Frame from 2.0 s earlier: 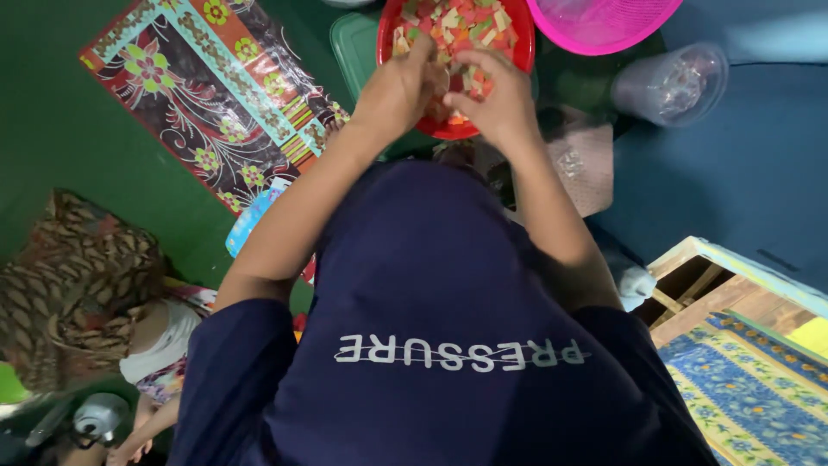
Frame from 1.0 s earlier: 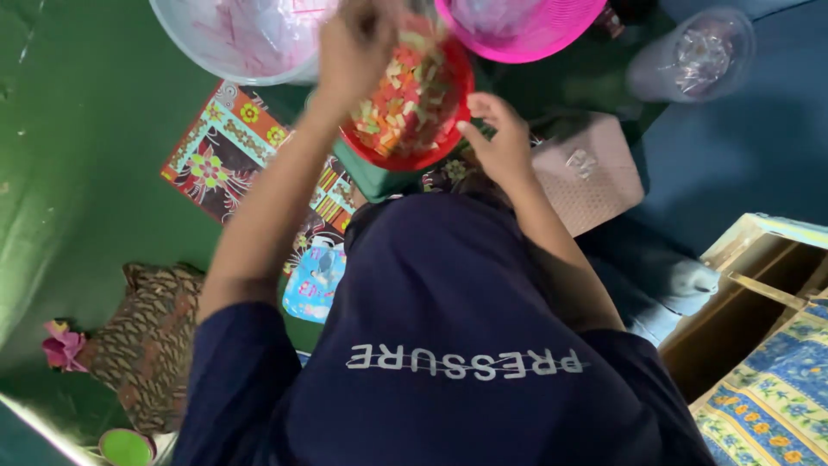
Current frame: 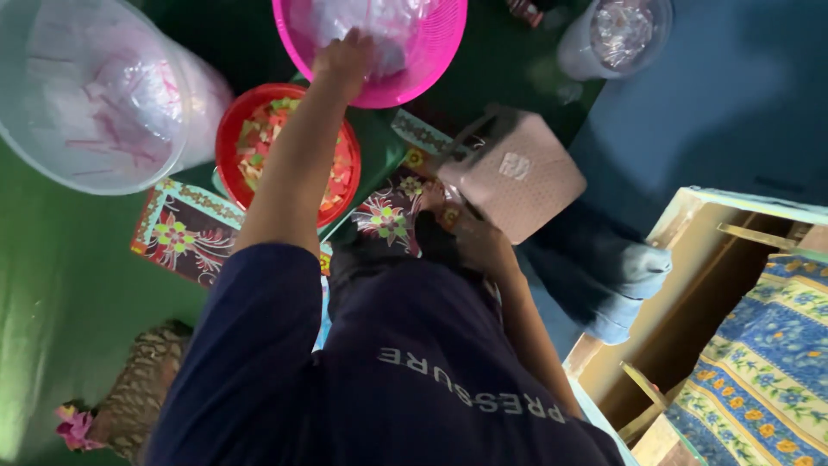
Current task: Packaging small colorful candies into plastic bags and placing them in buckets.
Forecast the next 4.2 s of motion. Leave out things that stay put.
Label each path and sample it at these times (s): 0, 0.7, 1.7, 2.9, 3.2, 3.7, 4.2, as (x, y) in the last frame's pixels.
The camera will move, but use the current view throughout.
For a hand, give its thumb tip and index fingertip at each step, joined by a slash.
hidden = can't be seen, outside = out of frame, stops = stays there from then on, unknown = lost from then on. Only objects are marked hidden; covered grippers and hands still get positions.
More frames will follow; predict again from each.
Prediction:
small clear plastic bag: hidden (378, 84) (364, 165) (314, 228) (313, 227) (300, 230) (291, 219)
left hand: (349, 74)/(367, 41) (373, 92)/(360, 92) (372, 189)/(358, 176) (315, 226)/(313, 221) (306, 225)/(309, 222) (284, 230)/(284, 229) (278, 238)/(283, 231)
right hand: (460, 242)/(460, 236) (440, 236)/(443, 227) (383, 181)/(382, 173) (312, 231)/(316, 220) (315, 235)/(320, 215) (313, 226)/(313, 219) (287, 203)/(289, 194)

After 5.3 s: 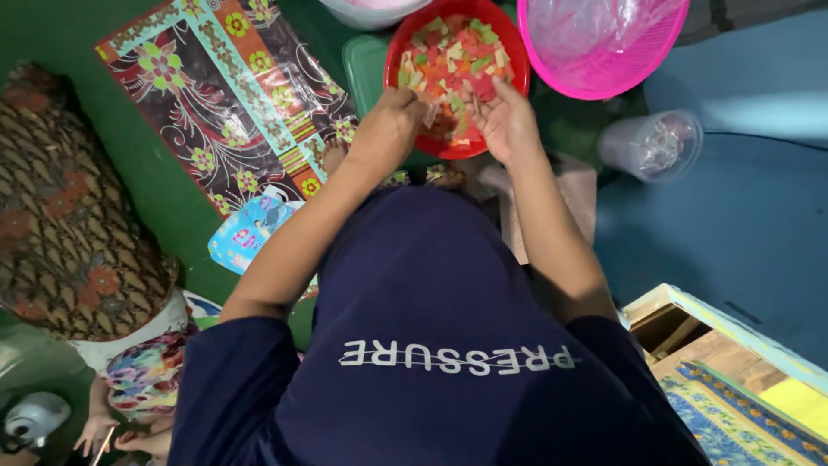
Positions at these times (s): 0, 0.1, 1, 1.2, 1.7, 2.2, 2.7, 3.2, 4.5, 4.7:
small clear plastic bag: (431, 114) (436, 112) (447, 108) (445, 109) (449, 114) (427, 119) (411, 121) (447, 121) (447, 132) (481, 91)
handful of colorful candies: (483, 91) (482, 95) (464, 104) (459, 104) (460, 103) hidden hidden hidden hidden hidden
left hand: (416, 119)/(416, 119) (420, 117)/(419, 118) (450, 113)/(438, 99) (450, 114)/(438, 102) (430, 119)/(437, 105) (428, 121)/(414, 108) (412, 119)/(400, 110) (433, 120)/(441, 122) (439, 138)/(440, 137) (473, 76)/(470, 76)
right hand: (493, 79)/(482, 82) (488, 86)/(490, 83) (462, 115)/(456, 87) (464, 116)/(457, 88) (475, 114)/(461, 83) (454, 89)/(459, 64) (448, 73)/(450, 69) (486, 102)/(486, 95) (449, 134)/(451, 129) (483, 127)/(509, 103)

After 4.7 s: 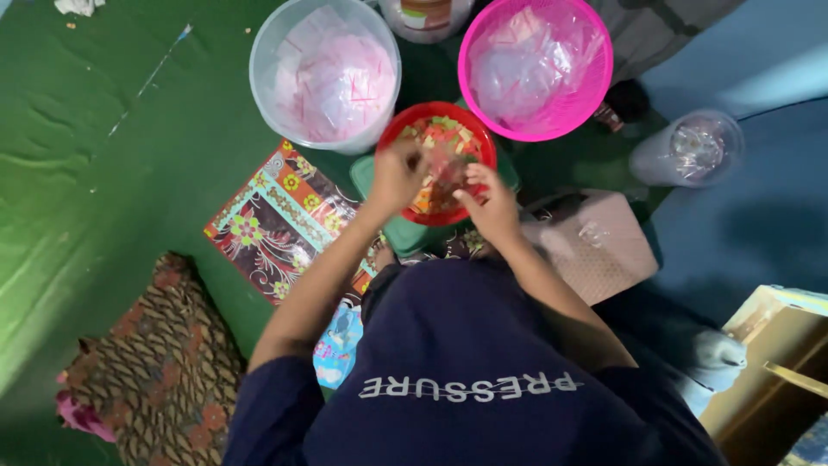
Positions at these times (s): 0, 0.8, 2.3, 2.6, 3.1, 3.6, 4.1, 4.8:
small clear plastic bag: hidden hidden (477, 185) (446, 208) (428, 200) (390, 205) (380, 202) (409, 188)
left hand: (429, 158)/(427, 158) (486, 98)/(492, 86) (478, 193)/(477, 194) (455, 218)/(451, 193) (427, 213)/(425, 208) (387, 217)/(384, 220) (375, 213)/(375, 213) (401, 198)/(403, 195)
right hand: (456, 191)/(471, 166) (565, 234)/(563, 230) (486, 196)/(487, 189) (451, 210)/(452, 207) (435, 207)/(435, 200) (424, 200)/(428, 166) (436, 182)/(433, 170) (461, 163)/(463, 161)

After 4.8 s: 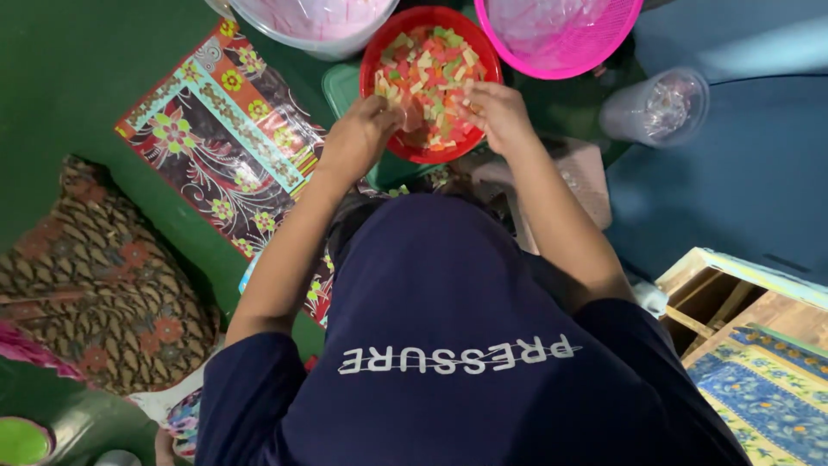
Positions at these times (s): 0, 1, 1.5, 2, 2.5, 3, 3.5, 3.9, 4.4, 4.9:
small clear plastic bag: (408, 114) (416, 109) (418, 105) (416, 107) (416, 113) (432, 120) hidden hidden hidden hidden
handful of colorful candies: (466, 104) (441, 100) (430, 96) (429, 84) hidden hidden hidden hidden hidden hidden
left hand: (397, 124)/(399, 122) (411, 113)/(405, 91) (416, 112)/(409, 99) (413, 106)/(405, 102) (421, 112)/(415, 86) (432, 122)/(434, 121) outside outside (504, 7)/(501, 11) (531, 12)/outside
right hand: (466, 90)/(466, 88) (431, 108)/(418, 94) (430, 100)/(417, 86) (440, 87)/(424, 76) (433, 113)/(428, 107) (439, 120)/(440, 114) (527, 136)/(524, 133) (544, 192)/(544, 187) (573, 219)/(570, 216) (549, 192)/(549, 185)

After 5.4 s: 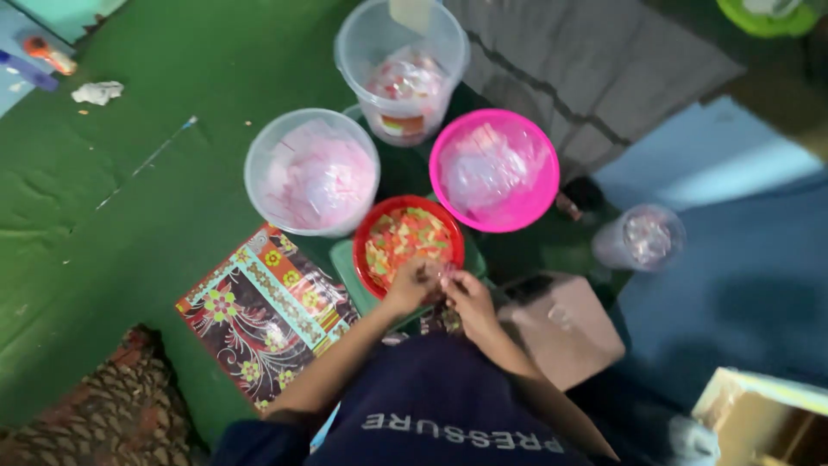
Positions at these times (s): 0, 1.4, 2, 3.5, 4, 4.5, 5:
small clear plastic bag: (439, 274) (398, 287) (400, 279) (384, 276) (399, 268) (398, 258) (393, 259)
handful of colorful candies: hidden hidden hidden (432, 254) (430, 252) (404, 250) (402, 249)
left hand: (440, 283)/(441, 275) (404, 287)/(402, 285) (385, 297)/(390, 289) (378, 283)/(383, 278) (387, 273)/(396, 269) (394, 263)/(390, 252) (394, 263)/(387, 255)
right hand: (445, 280)/(446, 277) (397, 280)/(401, 274) (404, 278)/(402, 276) (424, 253)/(425, 250) (426, 249)/(426, 241) (404, 255)/(397, 240) (402, 250)/(402, 241)

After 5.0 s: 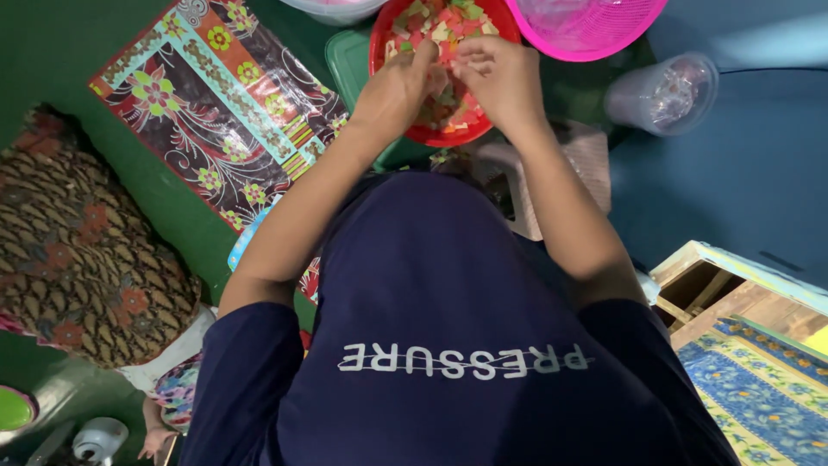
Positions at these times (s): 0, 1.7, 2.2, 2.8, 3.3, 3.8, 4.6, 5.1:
small clear plastic bag: hidden hidden hidden outside (472, 87) (422, 106) (424, 107) (423, 100)
right hand: (454, 65)/(457, 50) (555, 171)/(558, 168) (580, 202)/(577, 199) (577, 147)/(574, 141) (470, 100)/(480, 94) (427, 113)/(427, 105) (422, 114)/(431, 95) (419, 111)/(430, 93)

